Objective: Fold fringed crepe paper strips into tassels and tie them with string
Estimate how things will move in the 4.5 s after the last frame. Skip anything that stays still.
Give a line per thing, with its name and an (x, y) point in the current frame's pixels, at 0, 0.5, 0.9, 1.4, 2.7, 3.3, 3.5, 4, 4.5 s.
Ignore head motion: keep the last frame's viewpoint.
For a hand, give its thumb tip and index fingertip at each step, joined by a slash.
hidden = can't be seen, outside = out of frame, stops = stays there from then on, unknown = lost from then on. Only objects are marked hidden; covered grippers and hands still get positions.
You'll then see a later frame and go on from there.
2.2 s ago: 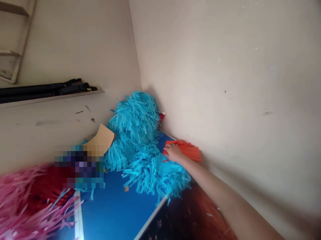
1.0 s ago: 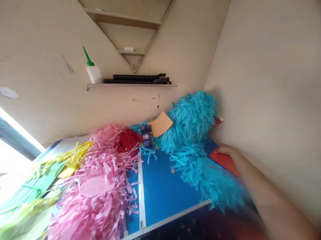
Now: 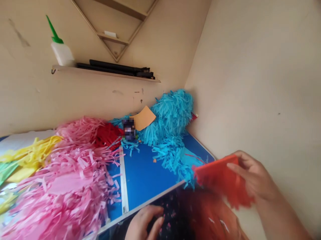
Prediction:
orange fringed crepe paper: (223, 180) (134, 226) (126, 236) (131, 229) (132, 231) (132, 228) (135, 227) (157, 229) (165, 227)
left hand: (162, 223)/(163, 214) (122, 224)/(122, 227) (113, 230)/(113, 237) (116, 231)/(117, 232) (117, 232)/(117, 237) (118, 232)/(119, 236) (124, 238)/(124, 236) (147, 237)/(150, 233) (152, 235)/(155, 220)
right hand: (227, 163)/(229, 163) (144, 227)/(147, 212) (139, 228)/(132, 218) (145, 232)/(136, 218) (146, 230)/(136, 218) (148, 231)/(140, 220) (155, 223)/(151, 219) (178, 230)/(171, 228) (180, 221)/(173, 215)

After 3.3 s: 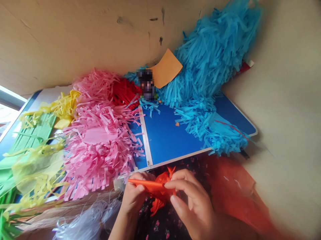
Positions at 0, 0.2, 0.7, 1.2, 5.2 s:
orange fringed crepe paper: (156, 189) (159, 189) (182, 193) (189, 189) hidden
left hand: (143, 186)/(144, 187) (149, 193)/(149, 191) (171, 196)/(175, 195) (175, 191)/(179, 181) unknown
right hand: (174, 199)/(165, 189) (183, 192)/(178, 189) (208, 201)/(198, 195) (208, 190)/(198, 180) unknown

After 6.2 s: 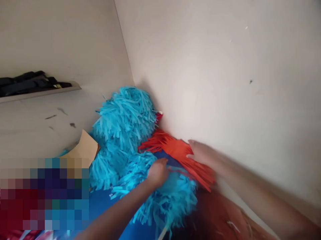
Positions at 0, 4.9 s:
orange fringed crepe paper: (178, 152) (175, 167)

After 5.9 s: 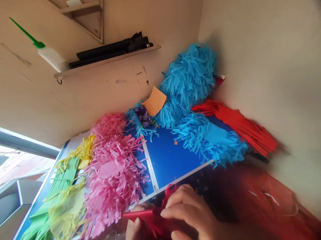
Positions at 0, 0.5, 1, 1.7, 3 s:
red fringed crepe paper: (153, 217) (152, 226) (148, 228) (147, 229) (161, 226)
left hand: (139, 217)/(141, 210) (139, 235)/(138, 231) (135, 239)/(136, 234) outside/(136, 236) unknown
right hand: (174, 233)/(164, 214) outside/(152, 235) outside/(146, 235) outside/(152, 239) (178, 225)/(160, 218)

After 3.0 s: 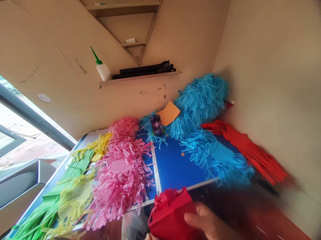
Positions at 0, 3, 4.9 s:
red fringed crepe paper: (172, 215) (141, 169) (148, 140)
right hand: (188, 215)/(170, 210) (158, 185)/(152, 184) (147, 180)/(141, 176)

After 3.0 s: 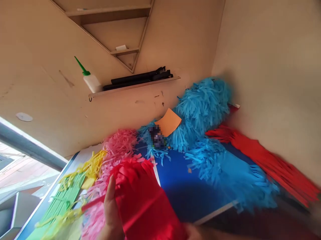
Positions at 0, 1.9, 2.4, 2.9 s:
red fringed crepe paper: (143, 203) (149, 156) stops
pale yellow fringed crepe paper: (68, 227) (68, 227) (65, 223) (61, 217)
left hand: (117, 177)/(129, 173) (70, 202)/(75, 198) unknown
right hand: (168, 235)/(159, 229) (152, 223)/(143, 217) (161, 234)/(155, 234) outside/(127, 197)

